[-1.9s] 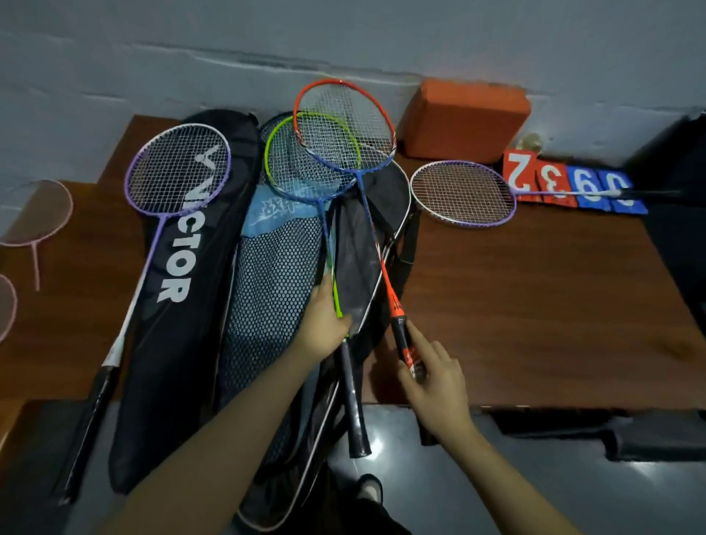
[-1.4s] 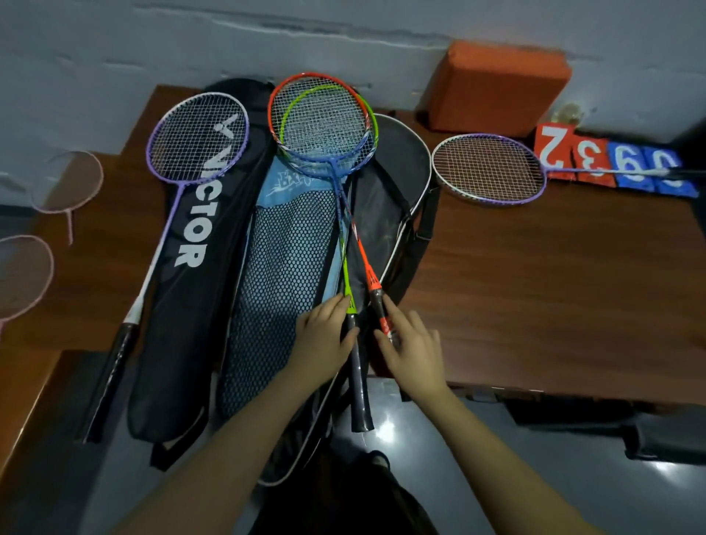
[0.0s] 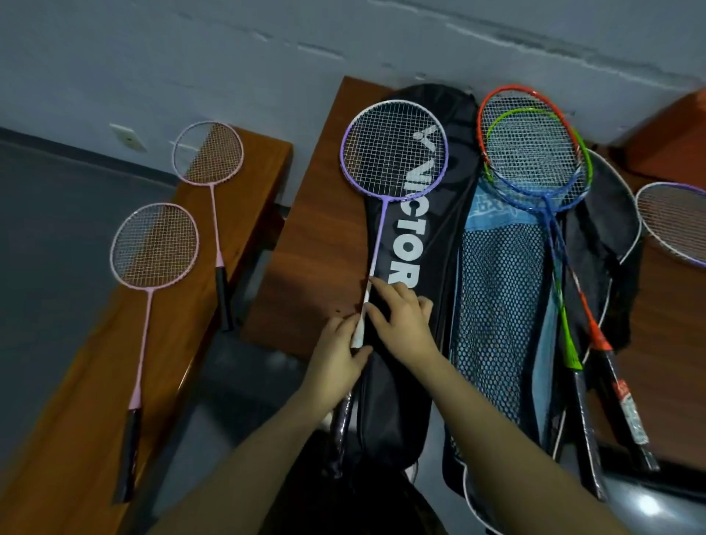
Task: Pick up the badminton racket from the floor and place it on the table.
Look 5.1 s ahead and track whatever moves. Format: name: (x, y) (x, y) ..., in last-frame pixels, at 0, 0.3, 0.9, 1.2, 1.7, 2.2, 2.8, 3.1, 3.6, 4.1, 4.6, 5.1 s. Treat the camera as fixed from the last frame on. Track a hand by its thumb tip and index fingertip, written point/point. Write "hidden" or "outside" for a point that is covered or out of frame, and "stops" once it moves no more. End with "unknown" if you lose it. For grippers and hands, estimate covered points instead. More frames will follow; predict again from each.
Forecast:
purple and white badminton racket: (375, 254) (388, 254) (624, 306) (684, 284) (614, 271) (594, 268) stops
purple and white badminton racket: outside outside outside outside outside outside outside outside outside outside outside (677, 289)
left hand: (368, 343)/(363, 307) (359, 345)/(361, 316) (604, 444)/(590, 399) (656, 396)/(652, 359) (635, 343)/(631, 300) (693, 304)/(666, 275) (696, 298)/(668, 296) outside/(685, 289) outside/(677, 256) outside/(692, 274) outside (629, 227)/(609, 208)
right hand: (369, 300)/(372, 272) (367, 300)/(372, 272) (609, 380)/(602, 347) (677, 346)/(675, 316) outside (689, 289)/(691, 266) outside outside outside outside outside (666, 255)/(680, 221)

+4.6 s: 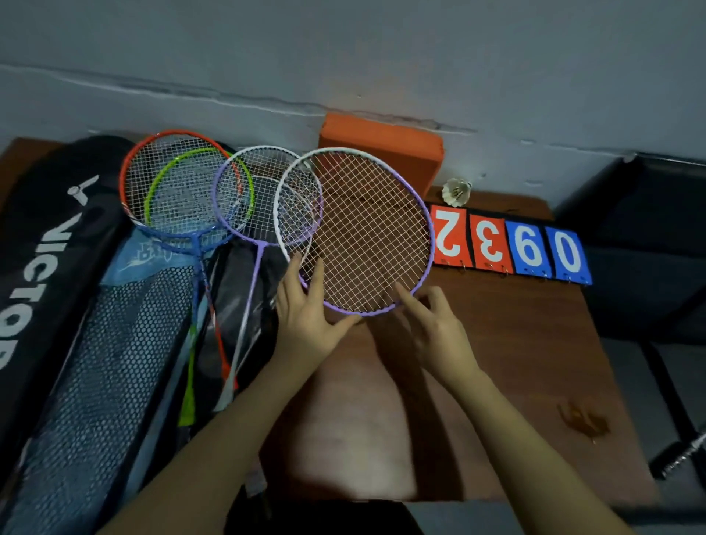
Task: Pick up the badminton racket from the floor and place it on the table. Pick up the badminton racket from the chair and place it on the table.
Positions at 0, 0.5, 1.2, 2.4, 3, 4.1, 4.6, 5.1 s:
purple and white badminton racket: (443, 336) (279, 319) (263, 325) (254, 310) (259, 327) stops
left hand: (361, 310)/(323, 262) (196, 263)/(198, 244) (193, 320)/(187, 288) (180, 366)/(188, 341) outside outside outside (691, 463)/(688, 441)
right hand: (408, 323)/(396, 285) (252, 283)/(253, 248) (229, 336)/(241, 308) (245, 336)/(258, 306) outside outside outside (701, 444)/(702, 432)

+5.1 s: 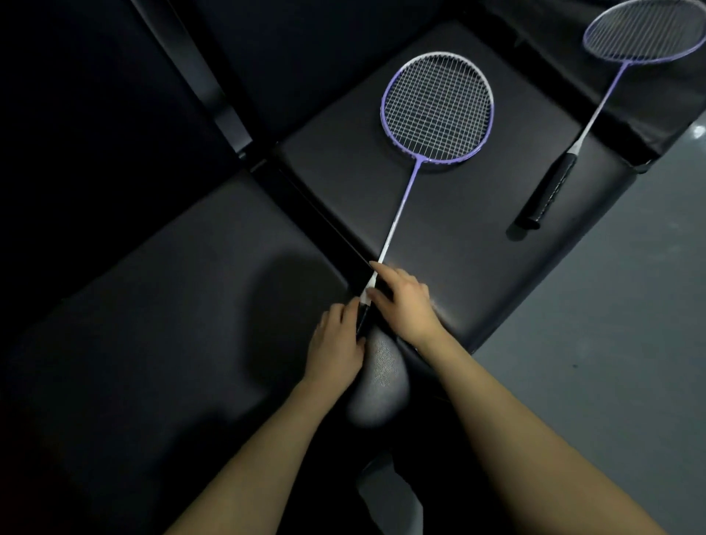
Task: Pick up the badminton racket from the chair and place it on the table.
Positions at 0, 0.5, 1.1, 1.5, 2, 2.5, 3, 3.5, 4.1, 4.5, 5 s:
purple and white badminton racket: (402, 206) (497, 134) (518, 102) (538, 64) hidden hidden hidden hidden hidden hidden hidden
purple and white badminton racket: (602, 103) (602, 103) (612, 95) (615, 87) hidden hidden hidden hidden hidden hidden hidden
left hand: (364, 338)/(355, 296) (452, 261)/(446, 224) (494, 206)/(482, 180) (505, 211)/(482, 178) unknown
right hand: (370, 289)/(372, 261) (466, 220)/(465, 193) (529, 196)/(567, 175) (553, 201)/(578, 178) unknown

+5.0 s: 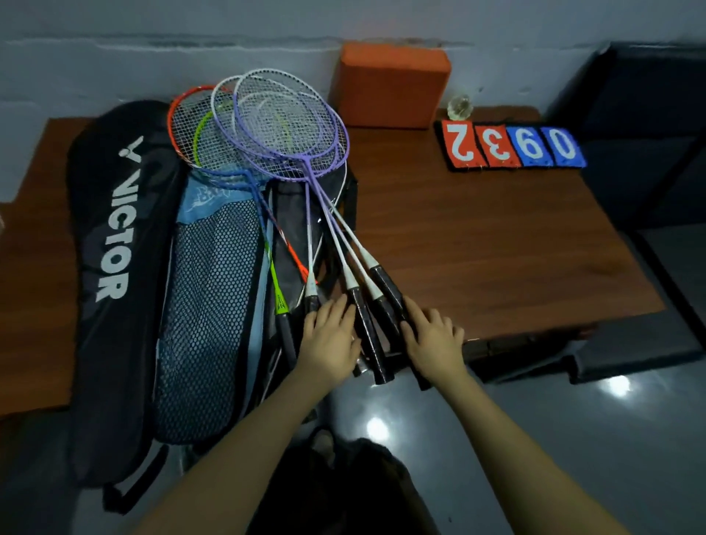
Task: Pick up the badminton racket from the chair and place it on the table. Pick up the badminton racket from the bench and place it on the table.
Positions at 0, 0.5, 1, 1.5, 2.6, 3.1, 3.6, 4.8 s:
left hand: (360, 331)/(354, 294) (299, 407)/(292, 375) outside outside outside outside outside outside
right hand: (407, 319)/(408, 294) (379, 388)/(384, 365) outside outside outside outside outside outside

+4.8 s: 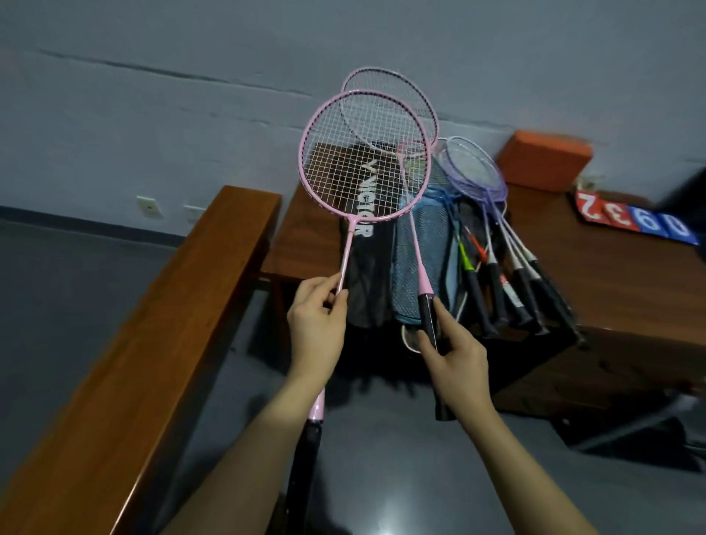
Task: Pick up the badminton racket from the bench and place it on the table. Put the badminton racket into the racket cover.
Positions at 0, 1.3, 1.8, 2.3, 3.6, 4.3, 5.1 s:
pink badminton racket: (342, 278) (499, 203) (510, 218) (523, 218) (516, 214) stops
pink badminton racket: (410, 221) (506, 208) (507, 222) (513, 221) (513, 214) stops
black Victor racket cover: (370, 232) (370, 232) (370, 232) (370, 232) (370, 232) (362, 224) (340, 216)
left hand: (342, 291)/(339, 271) (506, 205)/(503, 192) (524, 228)/(514, 212) (545, 256)/(533, 251) (391, 244)/(376, 232) (382, 246)/(371, 229) (344, 225)/(340, 207)
right hand: (419, 335)/(433, 296) (546, 260)/(548, 236) (556, 269)/(553, 250) (566, 264)/(556, 252) (405, 229)/(404, 221) (379, 226)/(378, 210) (358, 219)/(361, 202)

